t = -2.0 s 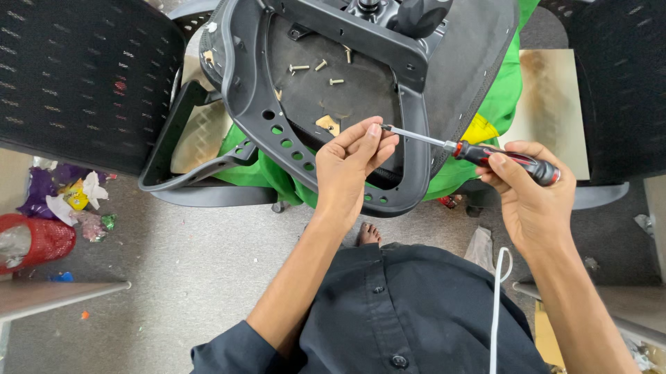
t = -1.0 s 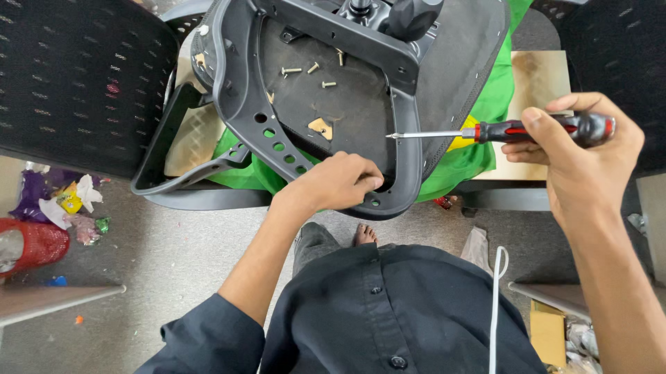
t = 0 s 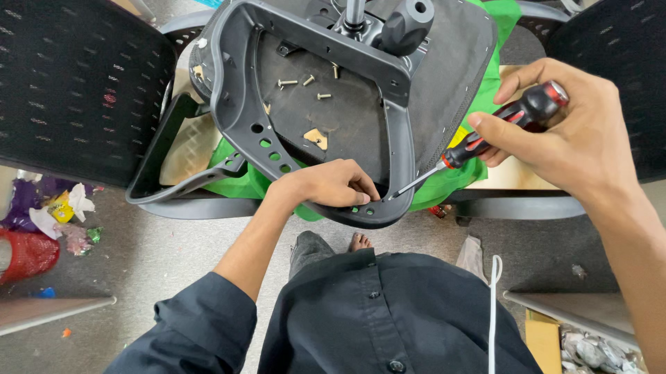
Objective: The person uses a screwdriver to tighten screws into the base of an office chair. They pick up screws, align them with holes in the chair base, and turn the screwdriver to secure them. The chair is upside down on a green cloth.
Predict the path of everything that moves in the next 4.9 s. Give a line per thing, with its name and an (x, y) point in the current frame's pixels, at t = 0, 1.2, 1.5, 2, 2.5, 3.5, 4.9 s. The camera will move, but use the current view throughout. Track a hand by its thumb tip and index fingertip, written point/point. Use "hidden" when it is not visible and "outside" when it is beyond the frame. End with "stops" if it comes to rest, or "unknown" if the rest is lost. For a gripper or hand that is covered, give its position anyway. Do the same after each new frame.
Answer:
red and black screwdriver: (470, 146) (450, 150) (442, 150) (436, 149) (417, 146) (412, 145) (410, 147)
left hand: (363, 199)/(375, 197) (360, 195)/(375, 194) (361, 196)/(376, 194) (363, 196)/(378, 192) (371, 199)/(379, 189) (365, 198)/(382, 191) (383, 242)/(381, 192)
right hand: (479, 122)/(502, 109) (456, 131)/(478, 116) (443, 133)/(460, 119) (434, 130)/(449, 113) (412, 127)/(424, 108) (406, 134)/(422, 116) (396, 150)/(413, 126)

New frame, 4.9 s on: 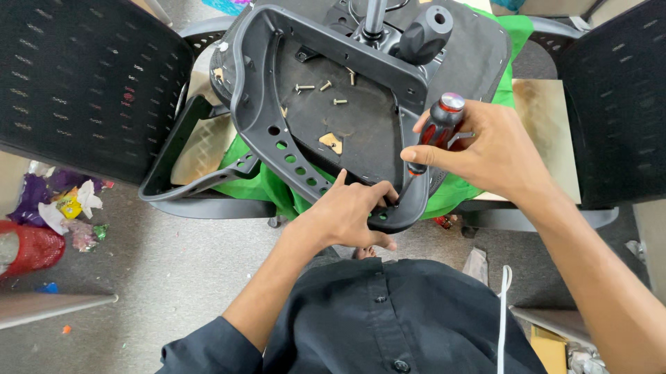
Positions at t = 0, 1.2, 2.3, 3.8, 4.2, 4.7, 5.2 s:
red and black screwdriver: (424, 156) (421, 154) (422, 157) (407, 155) stops
left hand: (390, 249)/(389, 200) (392, 239)/(391, 199) (389, 238)/(380, 198) (380, 209)/(385, 205) (381, 209)/(383, 209) stops
right hand: (410, 158)/(427, 136) (415, 171)/(418, 138) (410, 165)/(411, 138) (410, 170)/(403, 132) (401, 165)/(411, 128) (403, 172)/(415, 134) (404, 169)/(398, 138)

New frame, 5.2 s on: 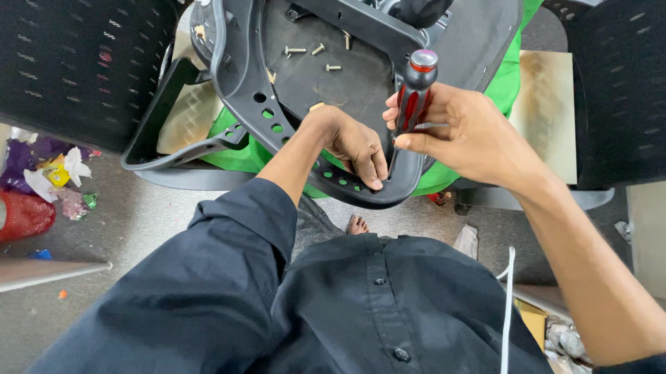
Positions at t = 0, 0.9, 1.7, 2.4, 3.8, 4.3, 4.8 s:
red and black screwdriver: (405, 125) (404, 126) (405, 130) (406, 130) (410, 130) (403, 137) (408, 143)
right hand: (400, 144)/(396, 109) (399, 145)/(395, 113) (397, 147)/(392, 120) (398, 134)/(397, 103) (428, 91)/(417, 147) (407, 72)/(406, 126) (397, 99)/(422, 132)

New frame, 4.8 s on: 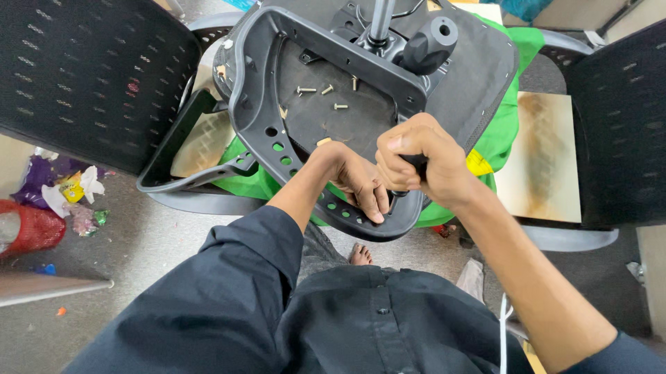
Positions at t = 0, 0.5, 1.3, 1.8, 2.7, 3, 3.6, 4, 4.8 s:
red and black screwdriver: (406, 179) (405, 178) (394, 181) (389, 180) (396, 176) (405, 177) (398, 179) (407, 180) (406, 176)
left hand: (380, 223)/(376, 222) (377, 220)/(381, 221) (377, 222)/(381, 222) (378, 218)/(390, 213) (378, 218)/(379, 219) (375, 217)/(374, 215) (377, 220)/(380, 221) (379, 218)/(385, 214) (377, 218)/(377, 217)
right hand: (397, 140)/(419, 169) (403, 130)/(414, 166) (373, 139)/(392, 178) (374, 157)/(395, 189) (401, 124)/(384, 158) (403, 144)/(402, 183) (401, 134)/(398, 175) (393, 153)/(411, 187) (394, 148)/(407, 185)

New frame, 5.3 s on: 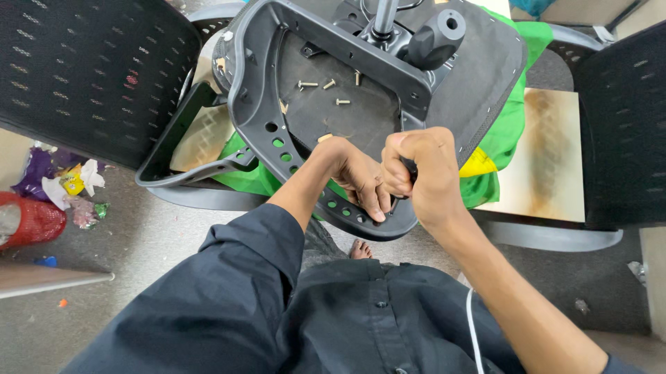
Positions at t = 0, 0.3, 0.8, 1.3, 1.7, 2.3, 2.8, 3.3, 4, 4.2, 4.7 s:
left hand: (381, 224)/(379, 221) (379, 219)/(383, 220) (381, 217)/(384, 215) (379, 222)/(371, 220) (379, 220)/(382, 217) (377, 219)/(378, 221) (378, 219)/(399, 210) (377, 220)/(381, 223) (379, 220)/(385, 219) (376, 219)/(380, 221) (378, 220)/(387, 215)
right hand: (404, 140)/(412, 181) (407, 122)/(407, 170) (392, 164)/(418, 184) (397, 127)/(409, 169) (398, 165)/(410, 195) (409, 121)/(416, 166) (391, 170)/(401, 203) (409, 126)/(407, 170) (392, 144)/(413, 177) (410, 120)/(416, 164) (392, 165)/(406, 195)

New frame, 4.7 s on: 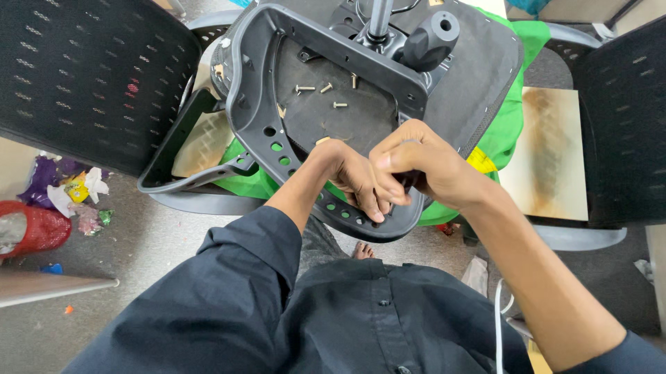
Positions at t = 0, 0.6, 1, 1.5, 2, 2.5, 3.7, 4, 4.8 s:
left hand: (379, 219)/(388, 215) (376, 217)/(381, 218) (376, 217)/(397, 215) (379, 220)/(375, 223) (379, 217)/(380, 221) (378, 218)/(387, 217) (378, 217)/(383, 218) (380, 219)/(409, 212) (381, 222)/(375, 222)
right hand: (390, 162)/(404, 192) (406, 120)/(412, 167) (390, 183)/(406, 208) (383, 116)/(397, 160) (409, 117)/(384, 149) (377, 161)/(380, 189) (381, 134)/(402, 177) (398, 168)/(417, 196) (407, 124)/(403, 170)

